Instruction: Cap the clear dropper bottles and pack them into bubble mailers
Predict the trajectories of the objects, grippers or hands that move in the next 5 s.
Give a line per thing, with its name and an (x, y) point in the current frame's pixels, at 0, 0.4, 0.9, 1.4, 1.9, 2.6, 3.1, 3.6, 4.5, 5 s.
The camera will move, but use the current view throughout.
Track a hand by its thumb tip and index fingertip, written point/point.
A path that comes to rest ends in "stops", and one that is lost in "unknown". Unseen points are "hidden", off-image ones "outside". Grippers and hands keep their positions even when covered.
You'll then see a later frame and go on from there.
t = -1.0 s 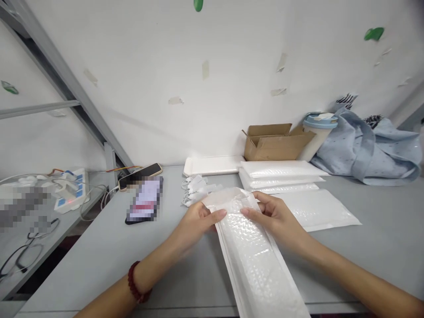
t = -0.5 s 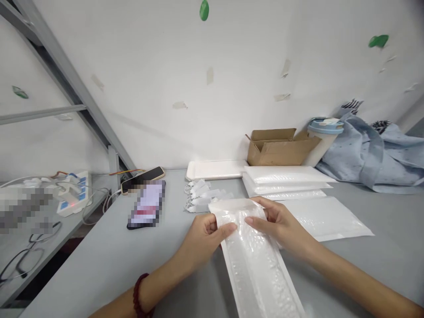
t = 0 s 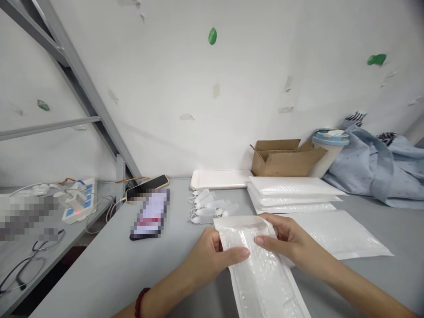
white bubble mailer: (264, 276) (268, 300) (289, 311) (323, 206) (330, 224) (319, 218) (318, 221) stops
white bubble mailer: (222, 178) (222, 178) (222, 178) (222, 178) (222, 178) (222, 178) (222, 178) (220, 174) (217, 166) (250, 218)
left hand: (252, 249)/(259, 242) (240, 247)/(249, 238) (243, 265)/(250, 261) (276, 200)/(264, 210) (287, 197)/(280, 210) (279, 210)/(270, 215) (235, 187)/(233, 186) unknown
right hand: (255, 241)/(243, 226) (257, 243)/(249, 238) (273, 233)/(261, 242) (269, 216)/(254, 245) (259, 228)/(250, 248) (242, 304)/(246, 313) (244, 267)/(244, 279) (250, 276)/(245, 281) (248, 265)/(246, 270) (279, 206)/(272, 186)

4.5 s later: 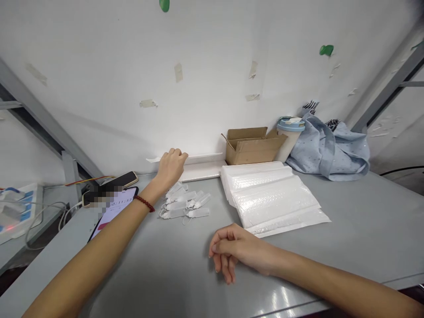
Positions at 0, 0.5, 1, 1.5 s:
white bubble mailer: (189, 159) (213, 209) (247, 255) (234, 260)
left hand: (178, 160)/(187, 159) (189, 202)/(201, 199) (209, 238)/(214, 224) (182, 227)/(198, 221)
right hand: (214, 252)/(213, 257) (240, 193)/(236, 174) (232, 208)/(228, 199) (229, 226)/(215, 218)

